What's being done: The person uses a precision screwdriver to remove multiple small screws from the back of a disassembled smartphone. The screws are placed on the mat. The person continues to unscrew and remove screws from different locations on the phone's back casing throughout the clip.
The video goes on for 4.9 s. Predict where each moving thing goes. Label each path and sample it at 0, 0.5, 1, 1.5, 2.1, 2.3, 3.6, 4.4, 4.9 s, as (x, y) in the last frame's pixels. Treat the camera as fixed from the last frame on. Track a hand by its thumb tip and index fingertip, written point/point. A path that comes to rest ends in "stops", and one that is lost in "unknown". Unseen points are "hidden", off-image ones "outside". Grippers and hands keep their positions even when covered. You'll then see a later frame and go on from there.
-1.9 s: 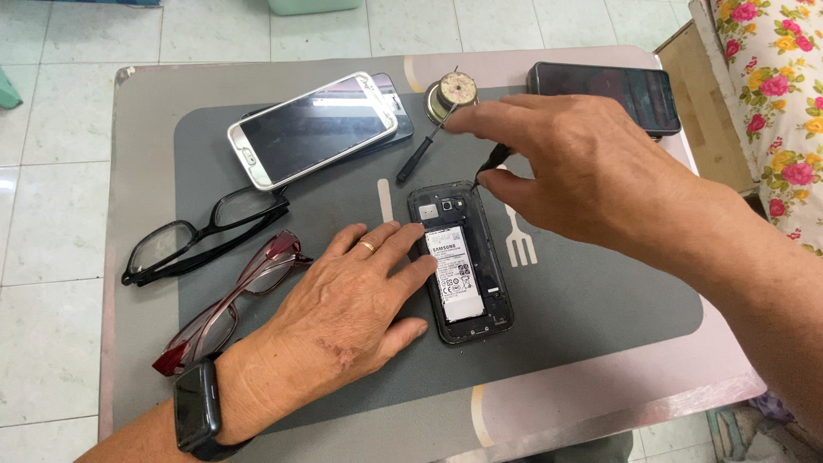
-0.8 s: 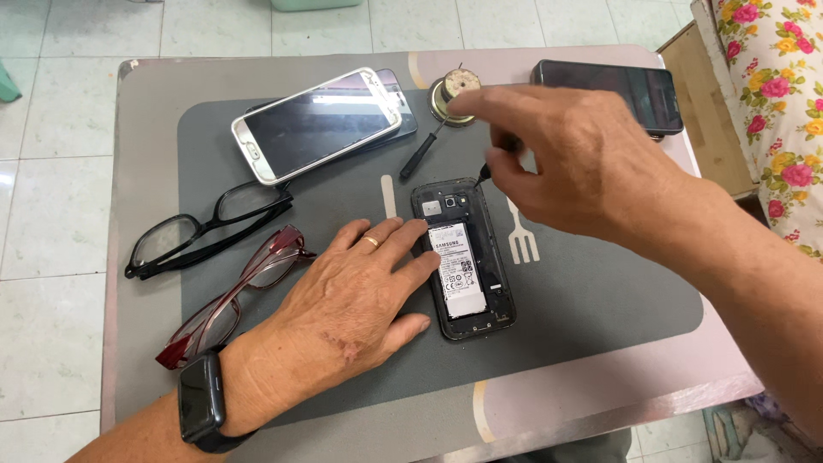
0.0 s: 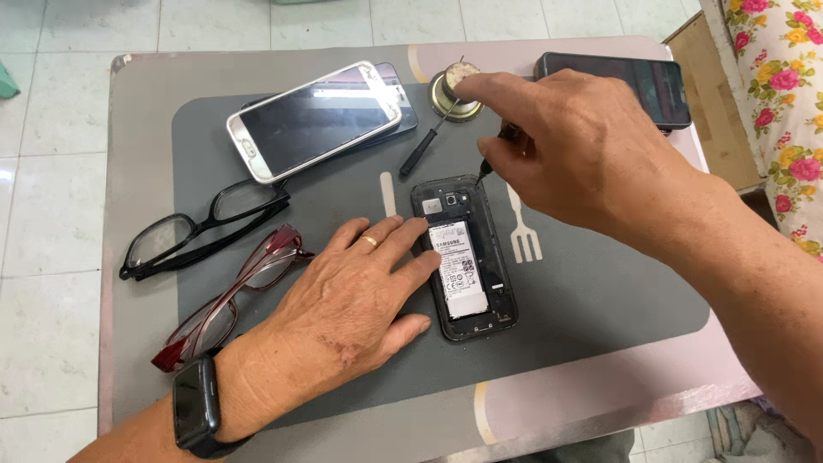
black precision screwdriver with silver rings: (504, 139) (639, 135) (617, 163) (611, 164) (631, 201) (597, 284) (549, 311) (549, 312) (538, 316)
tiny screw: hidden (539, 174) (539, 174) (540, 174) (529, 211) (505, 297) (471, 313) (469, 313) hidden
right hand: (508, 134)/(462, 89) (655, 123)/(679, 72) (629, 153)/(650, 107) (618, 154)/(636, 114) (649, 190)/(675, 140) (613, 276)/(630, 227) (563, 301)/(582, 264) (564, 305)/(582, 267) (553, 310)/(569, 271)

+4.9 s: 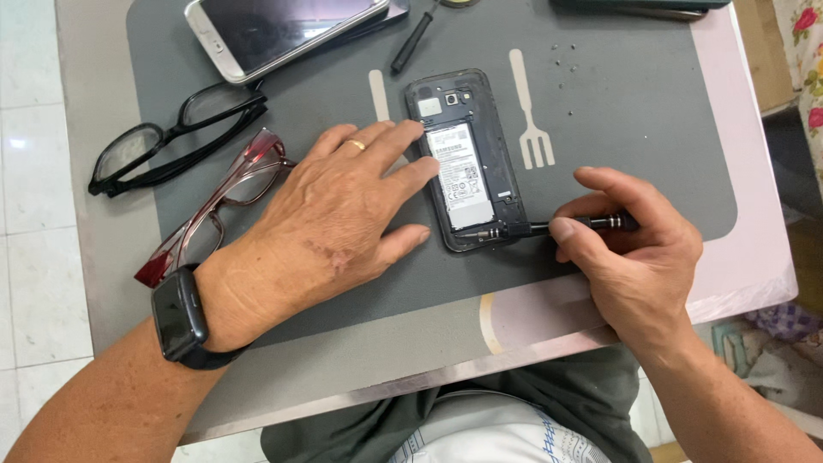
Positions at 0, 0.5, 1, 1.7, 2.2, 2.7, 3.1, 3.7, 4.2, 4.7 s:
black precision screwdriver with silver rings: (545, 228) (542, 227) (545, 234) (543, 243) (650, 169) (668, 177) (664, 178) (646, 201) (580, 209) (557, 211)
tiny screw: hidden hidden hidden hidden (554, 169) (572, 170) (570, 166) (548, 194) (488, 213) (515, 200)
left hand: (417, 236)/(430, 171) (414, 242)/(428, 185) (413, 241)/(429, 185) (413, 242)/(435, 191) (410, 243)/(430, 194) (411, 239)/(427, 191) (410, 238)/(425, 191) (414, 237)/(428, 194) (466, 234)/(467, 199) (470, 222)/(473, 211)
right hand: (561, 219)/(580, 176) (556, 221)/(575, 178) (553, 231)/(580, 187) (550, 239)/(581, 198) (669, 149)/(695, 114) (684, 176)/(732, 122) (684, 173)/(710, 134) (674, 192)/(707, 142) (606, 192)/(619, 148) (583, 194)/(585, 150)

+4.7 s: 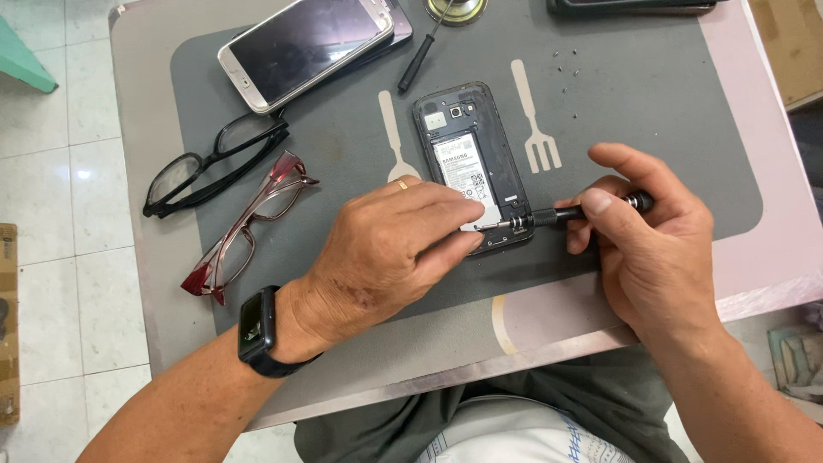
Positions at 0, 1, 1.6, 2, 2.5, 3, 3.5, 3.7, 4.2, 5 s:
black precision screwdriver with silver rings: (566, 213) (741, 165) (718, 169) (698, 188) (679, 196) (674, 199) (672, 214) (653, 242) (629, 229) (561, 245)
tiny screw: (526, 205) (584, 174) (584, 174) (584, 174) (584, 174) (583, 175) (580, 186) (554, 215) (530, 213) (471, 237)
left hand: (475, 228)/(476, 217) (544, 124)/(547, 126) (445, 133)/(454, 124) (450, 136)/(454, 133) (440, 128)/(447, 121) (439, 129)/(447, 121) (424, 119)/(434, 111) (423, 117)/(438, 116) (424, 124)/(436, 128) (431, 123)/(443, 121)
right hand: (589, 195)/(591, 152) (760, 176)/(776, 154) (758, 162)/(740, 165) (734, 180)/(727, 195) (707, 187)/(700, 201) (698, 191)/(691, 201) (702, 212)/(702, 216) (683, 242)/(688, 239) (667, 217)/(647, 224) (594, 219)/(578, 239)

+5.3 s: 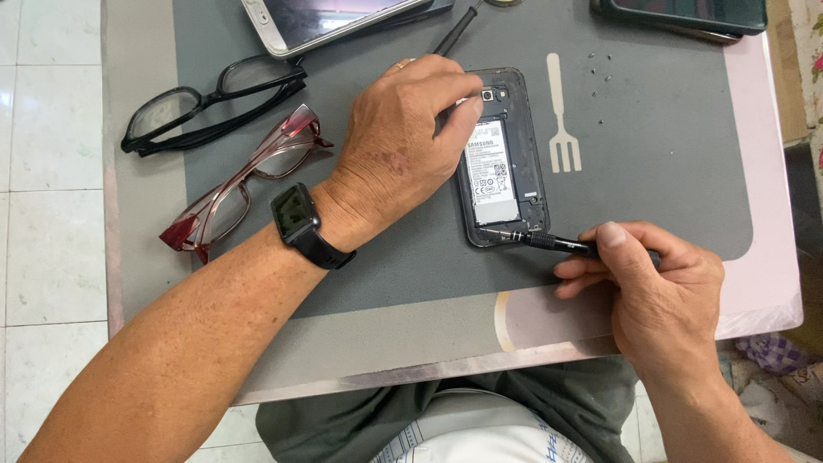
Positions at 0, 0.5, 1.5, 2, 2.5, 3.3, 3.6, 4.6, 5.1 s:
black precision screwdriver with silver rings: (568, 246) (568, 245) (552, 265) (552, 269) (552, 270) (562, 265) (563, 269) (555, 276) (556, 278)
left hand: (471, 99)/(481, 99) (476, 108)/(483, 95) (454, 225)/(461, 209) (454, 232)/(460, 214) (464, 243)/(474, 225) stops
right hand: (607, 224)/(586, 245) (595, 230)/(581, 248) (564, 269)/(569, 265) (562, 272)/(570, 268) (560, 276)/(567, 271) (565, 278)/(576, 276) (561, 285)/(574, 281) (557, 292)/(569, 284) (556, 290)/(565, 286)

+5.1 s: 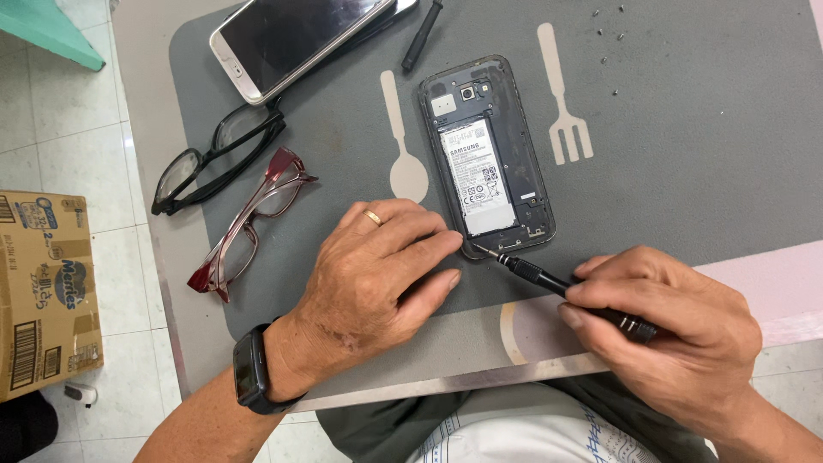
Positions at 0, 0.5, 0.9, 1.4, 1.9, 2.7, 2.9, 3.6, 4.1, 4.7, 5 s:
black precision screwdriver with silver rings: (561, 288) (571, 273) (544, 281) (482, 261) (490, 248) (442, 270) (439, 270) (430, 270) (423, 270) (443, 269) (440, 268)
left hand: (454, 265)/(454, 241) (455, 268)/(452, 247) (452, 269)/(452, 246) (414, 237)/(437, 225) (400, 167)/(390, 194) (414, 187)/(409, 213) (403, 198)/(394, 226) (410, 189)/(415, 215) (410, 196)/(407, 219) (415, 192)/(415, 212) (417, 198)/(432, 204)
right hand: (563, 301)/(571, 298) (581, 275)/(582, 269) (542, 273)/(539, 283) (495, 253)/(467, 254) (476, 249)/(464, 237) (453, 247)/(398, 239) (460, 250)/(404, 259) (435, 250)/(448, 252) (452, 270)/(381, 251) (416, 255)/(398, 246) (431, 261)/(375, 230)

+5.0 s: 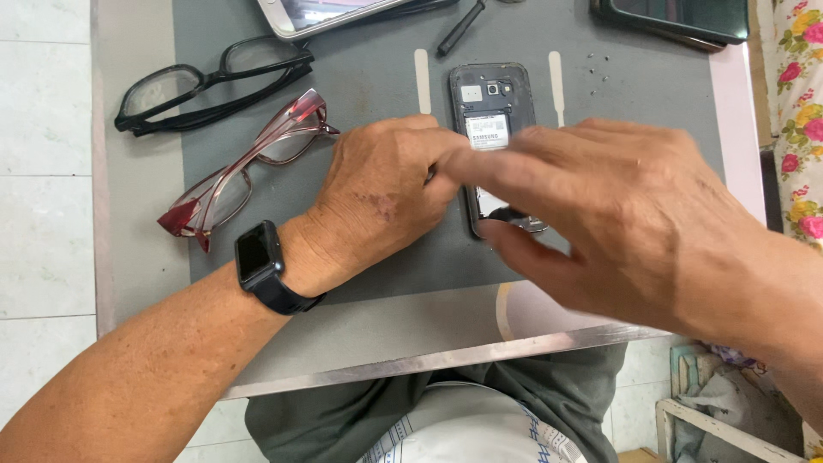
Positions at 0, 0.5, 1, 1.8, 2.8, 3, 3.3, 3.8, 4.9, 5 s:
black precision screwdriver with silver rings: (509, 215) (601, 164) (693, 114) (729, 82) (727, 73) (700, 63) (687, 69) (701, 67) (610, 221) (608, 220)
tiny screw: hidden hidden hidden hidden (608, 79) (608, 79) (607, 78) (620, 75) (521, 224) (519, 223)
left hand: (455, 163)/(461, 174) (454, 157)/(448, 177) (462, 151)/(464, 166) (472, 165)/(479, 165) (466, 177)/(474, 168) (461, 180)/(470, 171) (460, 182)/(468, 171) (466, 173)/(474, 169) (469, 178)/(472, 183) (468, 178)/(472, 183)
right hand: (491, 211)/(454, 169) (507, 194)/(477, 181) (635, 111)/(669, 7) (746, 61)/(755, 51) (716, 62)/(767, 52) (711, 48)/(743, 42) (696, 55)/(731, 40) (708, 53)/(746, 37) (618, 219)/(667, 196) (616, 217)/(664, 194)

